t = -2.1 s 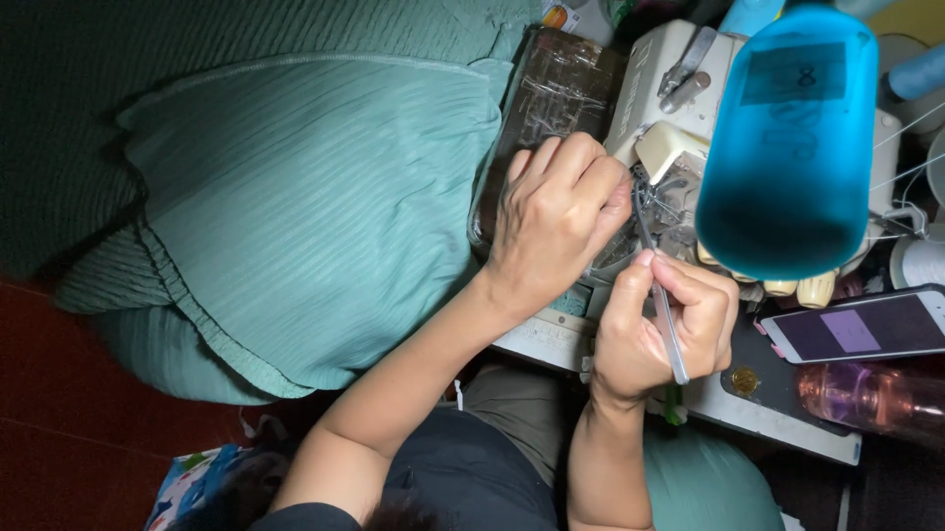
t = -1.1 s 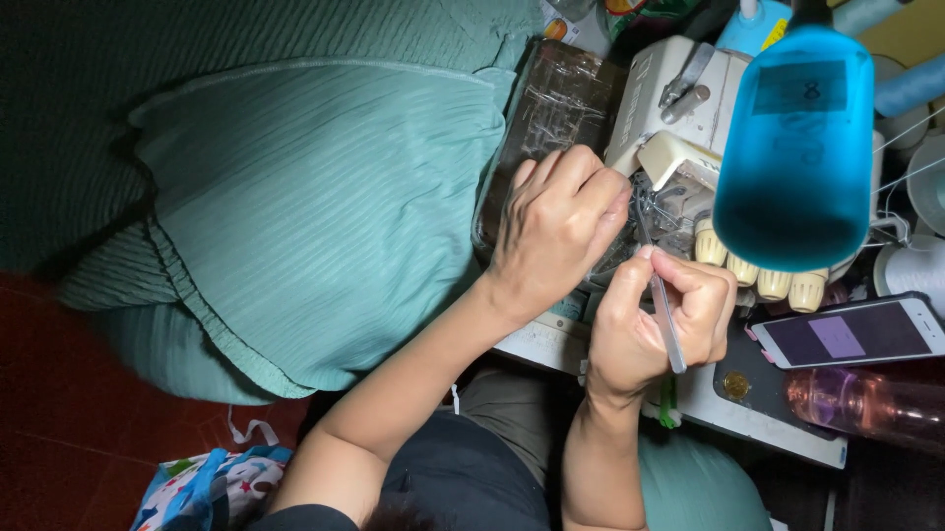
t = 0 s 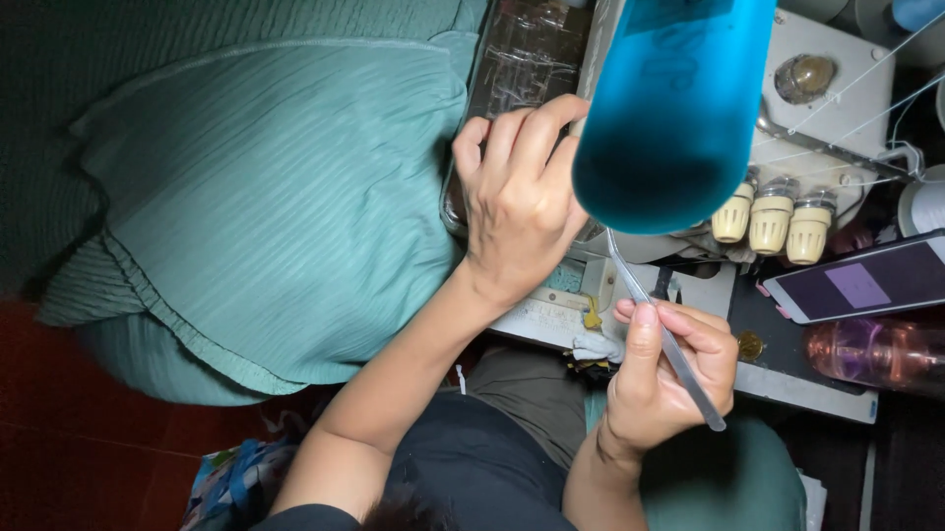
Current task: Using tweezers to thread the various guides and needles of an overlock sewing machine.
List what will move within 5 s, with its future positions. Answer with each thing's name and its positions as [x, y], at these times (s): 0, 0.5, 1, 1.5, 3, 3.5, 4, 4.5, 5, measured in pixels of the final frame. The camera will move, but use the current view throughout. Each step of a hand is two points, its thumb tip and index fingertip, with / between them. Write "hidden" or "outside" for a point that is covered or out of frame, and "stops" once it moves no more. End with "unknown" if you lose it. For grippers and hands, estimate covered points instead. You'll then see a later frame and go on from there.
metal tweezers: [661, 333] [671, 334] [668, 333] [642, 305] [605, 271] [609, 276] [600, 261] [597, 255] [607, 267]
left hand: [582, 147]/[587, 135] [584, 148]/[588, 137] [583, 140]/[586, 137] [588, 141]/[588, 133] [589, 162]/[557, 148] [568, 135]/[573, 127] [592, 149]/[576, 114] [607, 175]/[568, 130] [594, 169]/[556, 133]
right hand: [650, 305]/[661, 319] [658, 302]/[671, 317] [658, 304]/[669, 318] [629, 283]/[642, 287] [600, 237]/[606, 227] [601, 250]/[604, 239] [594, 240]/[608, 230] [593, 232]/[605, 222] [597, 244]/[601, 234]

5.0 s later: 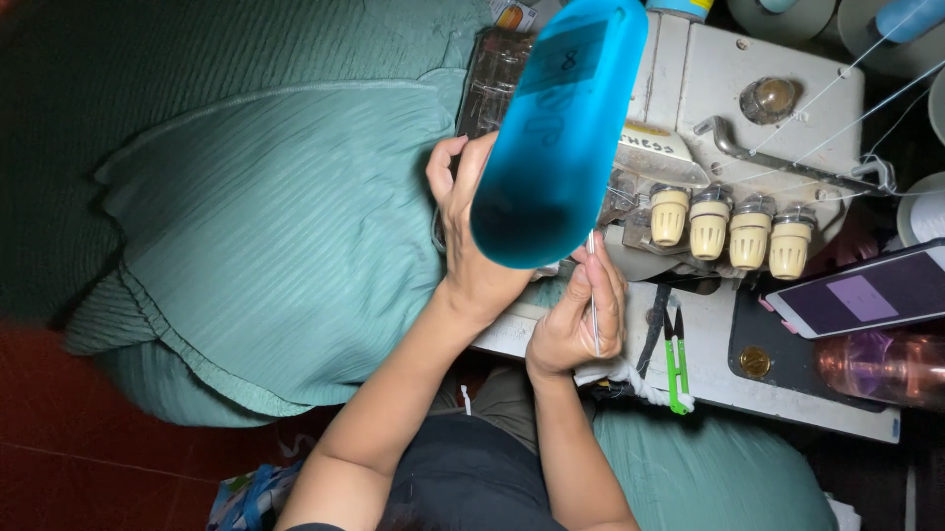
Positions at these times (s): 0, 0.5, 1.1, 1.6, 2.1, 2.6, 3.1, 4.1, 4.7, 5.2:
metal tweezers: [592, 288] [623, 442] [627, 350] [606, 340] [606, 335] [611, 336] [601, 400] [636, 373] [598, 358] [587, 359]
blue gooseneck lamp: [558, 130] [558, 130] [558, 130] [597, 107] [455, 169] [333, 82] [315, 88] stops
light blue thread strand: hidden [589, 311] [551, 268] [571, 243] [571, 241] [573, 243] [547, 234] [503, 213] [498, 236] [493, 230]
left hand: [572, 195]/[533, 163] [561, 304]/[595, 282] [509, 416]/[535, 409] [610, 133]/[585, 38] [470, 179]/[508, 208] [382, 114]/outside [521, 369]/[548, 346] [476, 253]/[470, 261] [490, 301]/[488, 305] [496, 317]/[490, 318]
right hand: [582, 265]/[584, 256] [613, 416]/[616, 414] [595, 344]/[564, 318] [549, 312]/[546, 297] [549, 311]/[547, 294] [555, 308]/[554, 295] [557, 371]/[559, 372] [587, 335]/[594, 319] [533, 330]/[550, 297] [523, 324]/[527, 320]

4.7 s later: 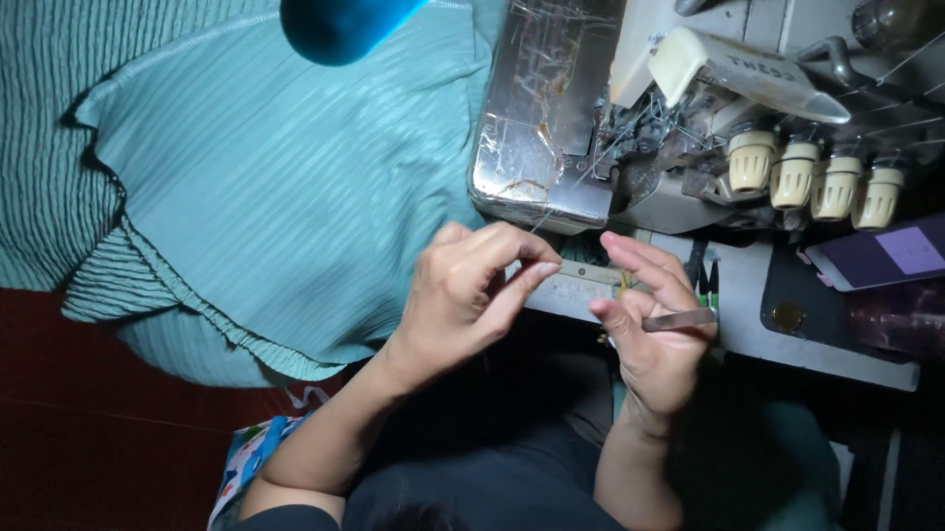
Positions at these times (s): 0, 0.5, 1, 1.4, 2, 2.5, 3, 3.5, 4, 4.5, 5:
metal tweezers: [661, 323] [648, 325] [708, 346] [690, 333] [678, 331] [681, 332] [743, 305] [713, 240] [712, 241] [729, 405] [833, 401]
light blue thread strand: [565, 192] [550, 184] [628, 122] [612, 118] [620, 118] [621, 116] [625, 114] [631, 123] [635, 122] [612, 222] [610, 179]
left hand: [555, 265]/[552, 269] [558, 281]/[552, 282] [612, 120]/[601, 127] [586, 113]/[591, 121] [586, 110]/[600, 125] [582, 110]/[603, 126] [587, 112]/[604, 123] [615, 118]/[596, 136] [624, 153]/[618, 119] [585, 340]/[599, 335] [560, 244]/[562, 244]
right hand: [588, 293]/[606, 258] [577, 288]/[580, 282] [678, 310]/[641, 300] [675, 301]/[617, 295] [666, 302]/[609, 294] [672, 303]/[613, 295] [773, 310]/[721, 284] [677, 199]/[714, 216] [682, 213]/[709, 237] [747, 415]/[765, 407] [871, 360]/[846, 336]

